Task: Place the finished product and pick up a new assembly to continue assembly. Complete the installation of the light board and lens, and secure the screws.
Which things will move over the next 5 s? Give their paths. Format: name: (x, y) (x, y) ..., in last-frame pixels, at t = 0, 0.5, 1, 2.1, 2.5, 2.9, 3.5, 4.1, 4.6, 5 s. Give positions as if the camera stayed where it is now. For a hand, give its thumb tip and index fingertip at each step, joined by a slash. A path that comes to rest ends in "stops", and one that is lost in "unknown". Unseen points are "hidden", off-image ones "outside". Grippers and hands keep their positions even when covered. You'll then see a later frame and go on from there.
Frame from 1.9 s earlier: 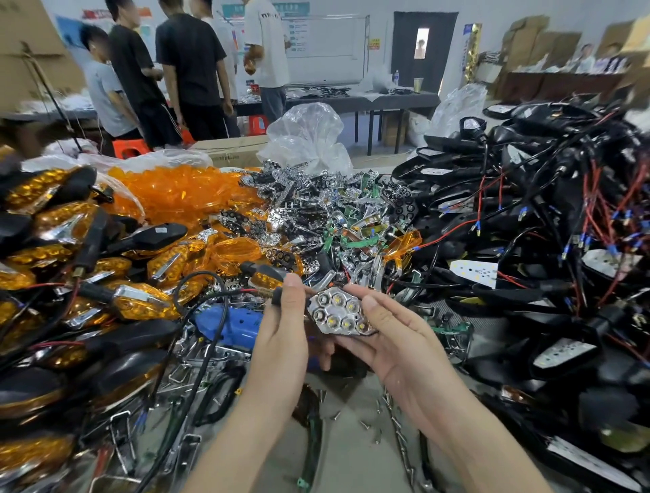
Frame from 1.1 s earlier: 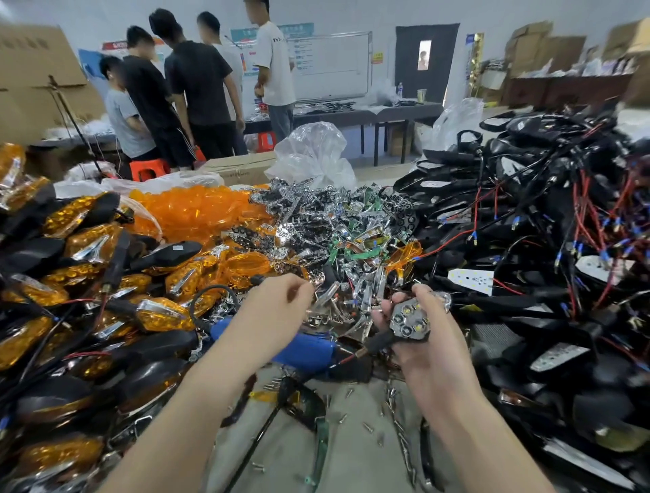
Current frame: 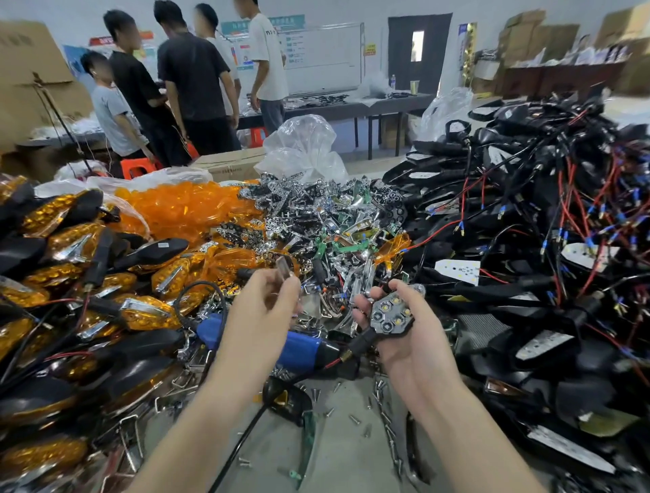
black turn-signal housing with LED reflector and cable: (390, 315) (389, 316) (389, 313) (389, 311) (388, 313) (389, 314) (389, 317) (392, 311) (387, 309) (386, 300)
amber lens: hidden hidden hidden hidden hidden (254, 206) (346, 310) (339, 311) (308, 310) (331, 320)
chrome trim piece: (283, 269) (306, 311) (313, 322) (367, 412) stops
left hand: (299, 274)/(300, 280) (317, 329)/(302, 333) (323, 338)/(312, 327) (233, 256)/(248, 241) (249, 259)/(247, 248) (271, 207)/(261, 216) (324, 308)/(329, 303) (348, 338)/(334, 292) (340, 327)/(328, 302) (361, 346)/(344, 306)
right hand: (389, 282)/(382, 284) (389, 282)/(382, 283) (388, 280)/(381, 282) (388, 278)/(383, 281) (386, 280)/(382, 281) (386, 281)/(382, 282) (376, 282)/(370, 284) (361, 292)/(378, 285) (380, 286)/(380, 276) (398, 274)/(379, 267)

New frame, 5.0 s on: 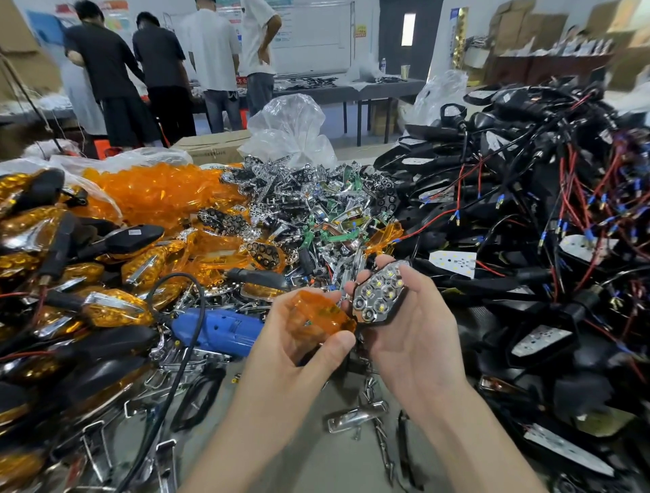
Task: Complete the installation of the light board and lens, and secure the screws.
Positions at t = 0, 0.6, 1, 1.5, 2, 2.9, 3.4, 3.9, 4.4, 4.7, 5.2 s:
black turn-signal housing with LED reflector and cable: (378, 296) (372, 298) (382, 292) (375, 304) (369, 310) (328, 296) (336, 292) (333, 297) (350, 295) (345, 296) (351, 294)
amber lens: (318, 317) (325, 309) (356, 296) (358, 296) (366, 303) (343, 308) (347, 305) (343, 312) (352, 315) (345, 317) (356, 311)
left hand: (351, 347)/(332, 301) (364, 341)/(353, 289) (382, 344)/(369, 284) (380, 342)/(364, 282) (365, 318)/(362, 286) (337, 325)/(339, 293) (343, 328)/(335, 276) (361, 340)/(339, 279) (359, 325)/(340, 274) (360, 318)/(342, 273) (350, 319)/(339, 278)
right hand: (392, 267)/(371, 260) (387, 270)/(365, 259) (389, 268)/(354, 260) (364, 279)/(352, 260) (369, 273)/(360, 270) (373, 278)/(337, 278) (376, 275)/(342, 271) (379, 281)/(345, 283) (370, 273)/(339, 270) (365, 280)/(332, 278) (377, 280)/(344, 279)

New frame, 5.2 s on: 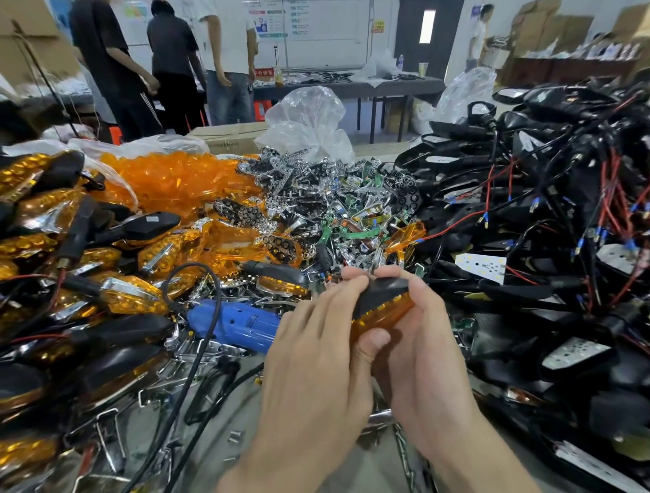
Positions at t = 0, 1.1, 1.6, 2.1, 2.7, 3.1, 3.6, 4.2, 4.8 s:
black turn-signal housing with LED reflector and cable: (379, 294) (384, 355) (387, 354) (388, 343) (407, 328) (412, 327) (411, 328) (405, 333) (414, 348)
amber lens: (384, 312) (384, 326) (383, 327) (377, 318) (407, 304) (408, 304) (406, 304) (407, 309) (419, 324)
left hand: (379, 320)/(366, 276) (361, 299)/(397, 336) unknown
right hand: (408, 280)/(372, 277) (390, 267)/(379, 306) (389, 264)/(377, 300) (399, 269)/(367, 266) (431, 266)/(416, 261) (421, 269)/(426, 262) (413, 268)/(427, 253) (409, 282)/(426, 269) (440, 273)/(436, 312)

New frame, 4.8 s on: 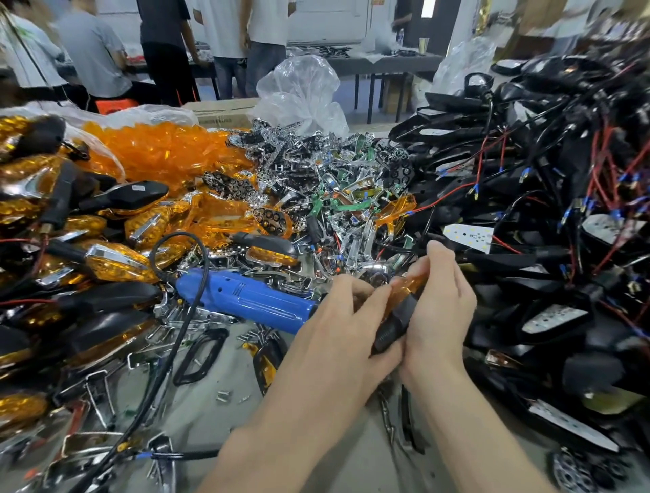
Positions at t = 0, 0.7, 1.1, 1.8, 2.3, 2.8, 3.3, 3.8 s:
black turn-signal housing with LED reflector and cable: (400, 313) (392, 295) (388, 300) (382, 283) (386, 268) (395, 263) (388, 265) (384, 265)
amber lens: (405, 290) (395, 275) (394, 264) (377, 250) (342, 229) (338, 275) (335, 270) (354, 264)
left hand: (409, 340)/(400, 295) (365, 306)/(387, 261) (393, 283)/(387, 267) (399, 266)/(373, 265) (369, 250)/(355, 240) (360, 305)/(353, 261) (367, 298)/(358, 263) (379, 289)/(385, 269)
right hand: (429, 241)/(422, 277) (393, 248)/(382, 253) (377, 243)/(383, 231) (399, 238)/(376, 218) (408, 240)/(380, 221) (419, 235)/(395, 217) (408, 234)/(382, 217) (403, 237)/(372, 223)

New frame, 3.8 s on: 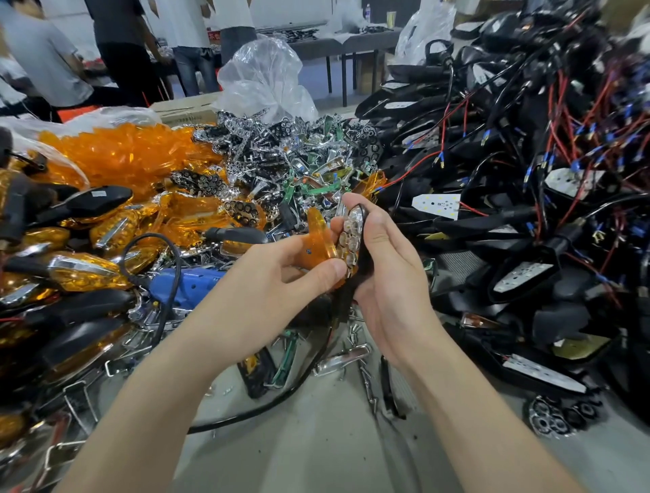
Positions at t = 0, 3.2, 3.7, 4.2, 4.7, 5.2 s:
black turn-signal housing with LED reflector and cable: (353, 242) (344, 304) (389, 277) (384, 274) (369, 278) (367, 281)
amber lens: (319, 244) (342, 274) (397, 262) (391, 263) (377, 265) (375, 269)
chrome trim piece: (341, 359) (341, 359) (349, 360) (288, 271) (319, 261) (320, 262)
right hand: (369, 212)/(336, 202) (340, 218)/(316, 244) (403, 213)/(395, 228) (405, 216)/(390, 231) (392, 215)/(371, 233) (386, 217)/(368, 235)

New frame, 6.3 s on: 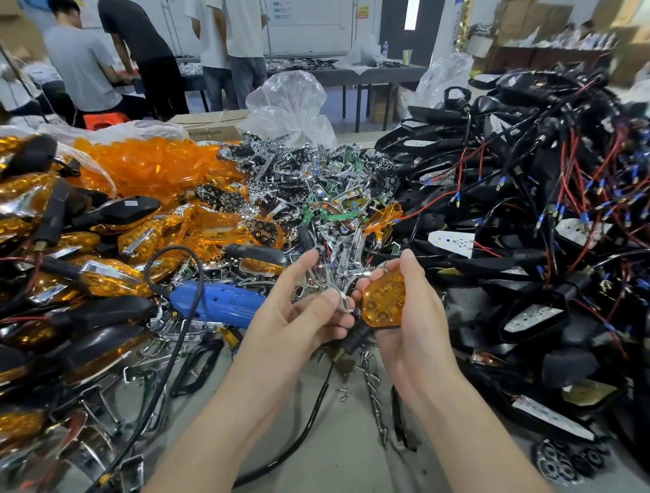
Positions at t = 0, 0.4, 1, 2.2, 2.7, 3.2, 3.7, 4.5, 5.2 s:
black turn-signal housing with LED reflector and cable: (378, 310) (376, 312) (376, 313) (353, 332) (356, 331) (355, 332) (367, 326) (377, 320) (370, 322)
amber lens: (385, 299) (383, 300) (383, 300) (363, 305) (366, 305) (365, 306) (378, 304) (387, 303) (380, 304)
chrome trim piece: (330, 299) (335, 297) (336, 283) (324, 299) (322, 297) (331, 289) (339, 286) hidden hidden
left hand: (338, 298)/(327, 254) (326, 291)/(346, 279) (336, 298)/(341, 283) (327, 285)/(348, 305) (321, 286)/(354, 297) (322, 284)/(345, 295) (320, 304)/(340, 276) (337, 250)/(334, 242) (330, 289)/(331, 272)
right hand: (400, 249)/(382, 265) (399, 249)/(380, 264) (398, 250)/(381, 266) (342, 274)/(351, 270) (343, 268)/(353, 267) (343, 266)/(354, 264) (366, 262)/(368, 258) (380, 260)/(382, 256) (369, 259)/(369, 255)

